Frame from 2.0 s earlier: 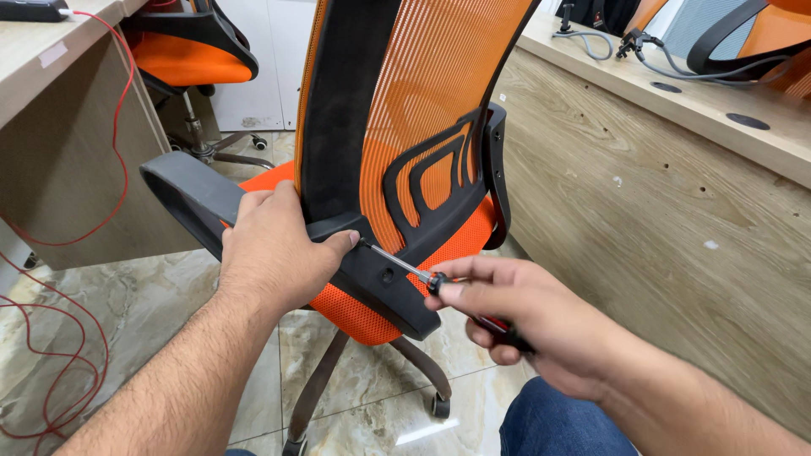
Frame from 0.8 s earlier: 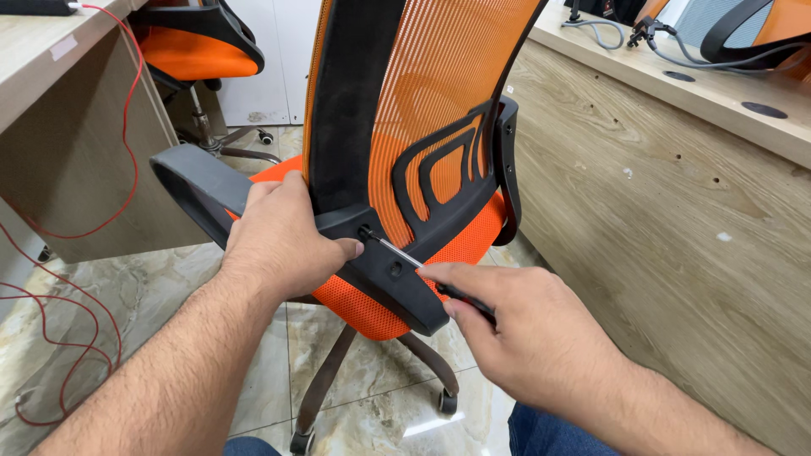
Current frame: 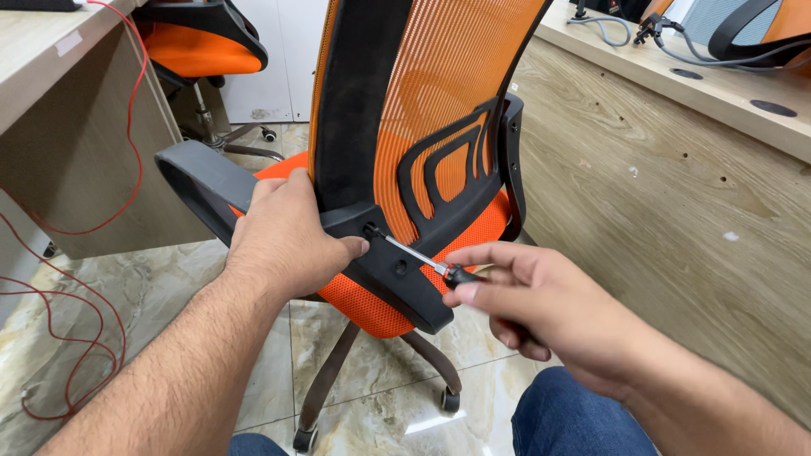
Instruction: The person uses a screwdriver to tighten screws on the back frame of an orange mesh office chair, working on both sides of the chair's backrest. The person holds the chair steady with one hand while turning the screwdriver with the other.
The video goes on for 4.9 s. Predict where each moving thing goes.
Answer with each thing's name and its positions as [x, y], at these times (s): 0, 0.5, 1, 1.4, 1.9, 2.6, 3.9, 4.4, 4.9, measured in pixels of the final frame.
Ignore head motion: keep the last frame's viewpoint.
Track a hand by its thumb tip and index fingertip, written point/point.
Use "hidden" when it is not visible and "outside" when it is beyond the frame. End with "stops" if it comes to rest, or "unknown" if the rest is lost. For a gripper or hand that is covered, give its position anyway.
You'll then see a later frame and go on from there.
black and red screwdriver: [456, 277] [458, 284] [459, 278] [462, 279] [463, 278] [461, 286] [457, 290] [454, 295] [466, 289]
right hand: [468, 291]/[451, 267] [472, 311]/[441, 267] [475, 289]/[454, 274] [473, 292]/[454, 270] [466, 304]/[451, 264] [457, 313]/[451, 270] [453, 319]/[429, 265] [454, 320]/[425, 260] [481, 280]/[447, 282]

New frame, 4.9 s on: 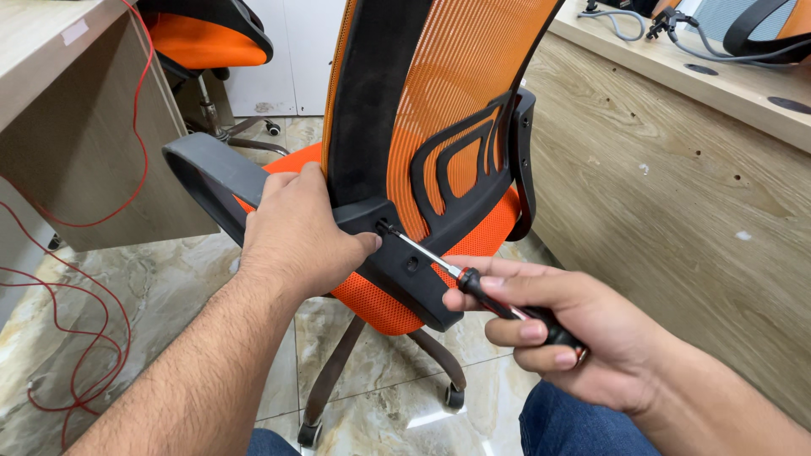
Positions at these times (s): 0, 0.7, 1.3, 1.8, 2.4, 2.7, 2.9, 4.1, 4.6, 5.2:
black and red screwdriver: [479, 288] [480, 291] [482, 294] [468, 290] [470, 287] [484, 283] [470, 284] [474, 280] [479, 276] [491, 273]
orange mesh office chair: [408, 189] [409, 188] [410, 187] [409, 187] [409, 187] [409, 187] [409, 187] [411, 188] [406, 187] [389, 177]
right hand: [495, 279]/[459, 280] [504, 276]/[470, 288] [503, 278]/[465, 290] [463, 309]/[450, 266] [473, 313]/[445, 267] [516, 255]/[482, 274] [474, 285]/[445, 277] [464, 300]/[433, 264] [480, 295]/[447, 263] [499, 282]/[473, 272]

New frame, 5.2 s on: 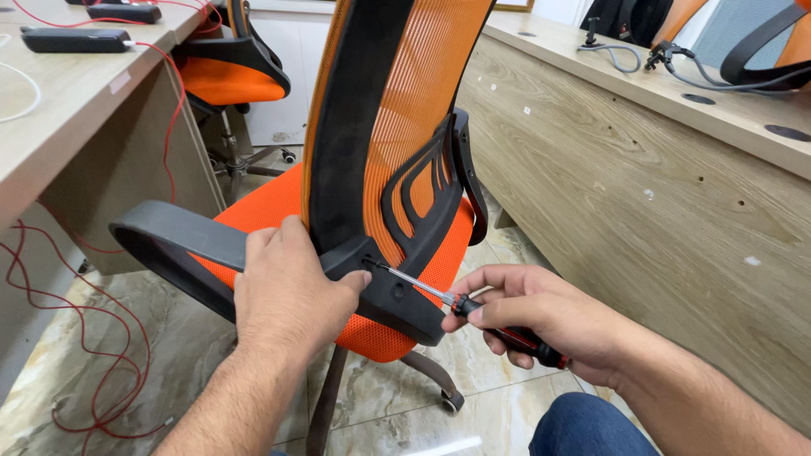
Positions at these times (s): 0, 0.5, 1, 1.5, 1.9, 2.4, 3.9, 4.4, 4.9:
black and red screwdriver: [466, 307] [464, 298] [456, 299] [457, 305] [455, 304] [455, 304] [446, 258] [405, 264] [398, 262]
orange mesh office chair: [374, 215] [364, 216] [364, 221] [364, 220] [365, 221] [365, 221] [365, 224] stops
small black screw: [373, 262] [365, 263] [360, 266] [361, 265] [361, 266] [360, 266] [359, 272] [361, 280] hidden
left hand: [362, 283]/[302, 242] [355, 285]/[292, 247] stops
right hand: [472, 316]/[451, 305] [494, 289]/[453, 284] [467, 329]/[451, 295] [458, 322]/[456, 312] [476, 302]/[461, 321] [458, 325]/[455, 298] [414, 263]/[426, 291] [365, 264]/[375, 290] [357, 269]/[373, 301]

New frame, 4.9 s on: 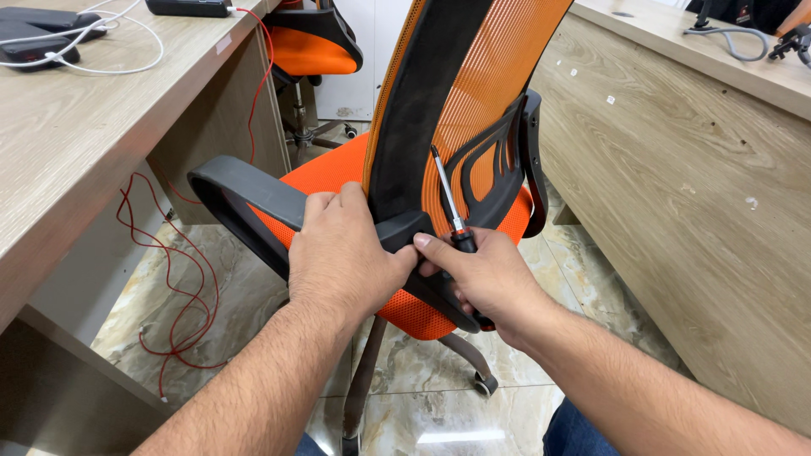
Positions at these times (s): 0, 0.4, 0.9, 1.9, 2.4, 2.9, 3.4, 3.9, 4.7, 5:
black and red screwdriver: [461, 238] [456, 230] [470, 228] [469, 240] [468, 241] [468, 242] [467, 240] [465, 244] [499, 254] [513, 256]
small black screw: hidden hidden hidden hidden hidden hidden hidden [426, 244] [446, 246] [456, 254]
right hand: [420, 240]/[431, 273] [417, 246]/[422, 267] [418, 249]/[432, 251] [423, 243]/[431, 251] [429, 236]/[435, 254] [428, 236]/[442, 254] [423, 235]/[433, 248] [432, 235]/[434, 252] [461, 252]/[458, 256] [470, 259]/[472, 259]

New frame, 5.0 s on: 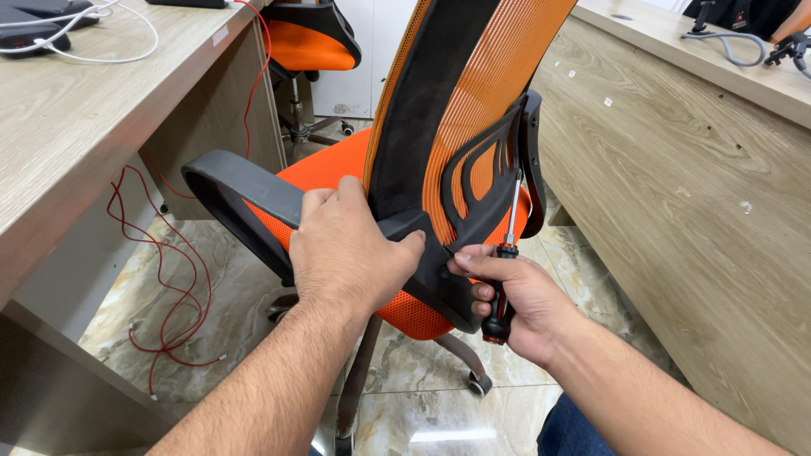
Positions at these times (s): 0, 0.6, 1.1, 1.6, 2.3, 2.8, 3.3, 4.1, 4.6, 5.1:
black and red screwdriver: [507, 255] [522, 252] [522, 253] [509, 256] [522, 247] [509, 252] [514, 262] [520, 265] [515, 258] [514, 273]
orange mesh office chair: [423, 196] [410, 194] [406, 195] [407, 195] [406, 202] [406, 202] [406, 202] [403, 204] [405, 199] [405, 195]
small black screw: [450, 252] [463, 248] [466, 256] [450, 258] [460, 256] [444, 256] [353, 266] hidden hidden hidden
left hand: [416, 240]/[358, 205] [369, 240]/[325, 203] [365, 243]/[316, 192] [368, 242]/[306, 158] [476, 275]/[459, 267] [441, 269]/[435, 276] [392, 266]/[352, 266] [387, 254]/[365, 276] [321, 218]/[334, 257] [349, 197]/[321, 172]
right hand: [464, 257]/[465, 257] [476, 255]/[477, 252] [482, 254]/[483, 258] [469, 256]/[466, 258] [474, 234]/[474, 254] [462, 251]/[452, 250] [473, 260]/[468, 264] [484, 261]/[473, 267] [491, 250]/[480, 257] [502, 270]/[498, 265]

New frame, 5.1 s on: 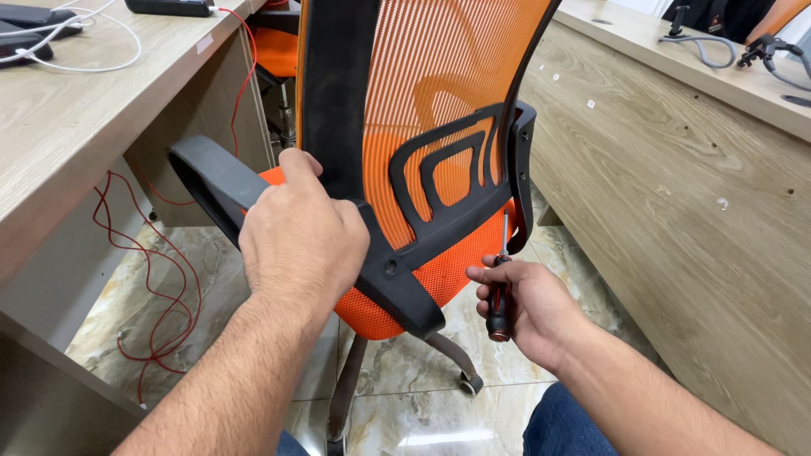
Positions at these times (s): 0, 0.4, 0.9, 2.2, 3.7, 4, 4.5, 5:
black and red screwdriver: [501, 274] [491, 285] [494, 281] [457, 321] [458, 325] [458, 321] [464, 312] [453, 312]
left hand: [335, 200]/[308, 175] [351, 207]/[296, 194] [349, 206]/[293, 188] [314, 221]/[302, 260] [373, 258]/[354, 267] [377, 256]/[356, 265] [376, 258]/[349, 267] [375, 258]/[348, 267]
right hand: [488, 271]/[485, 266] [478, 269]/[477, 278] [479, 273]/[476, 271] [452, 334]/[436, 296] [463, 321]/[433, 305] [457, 312]/[430, 302] [487, 295]/[457, 299] [460, 337]/[435, 301]

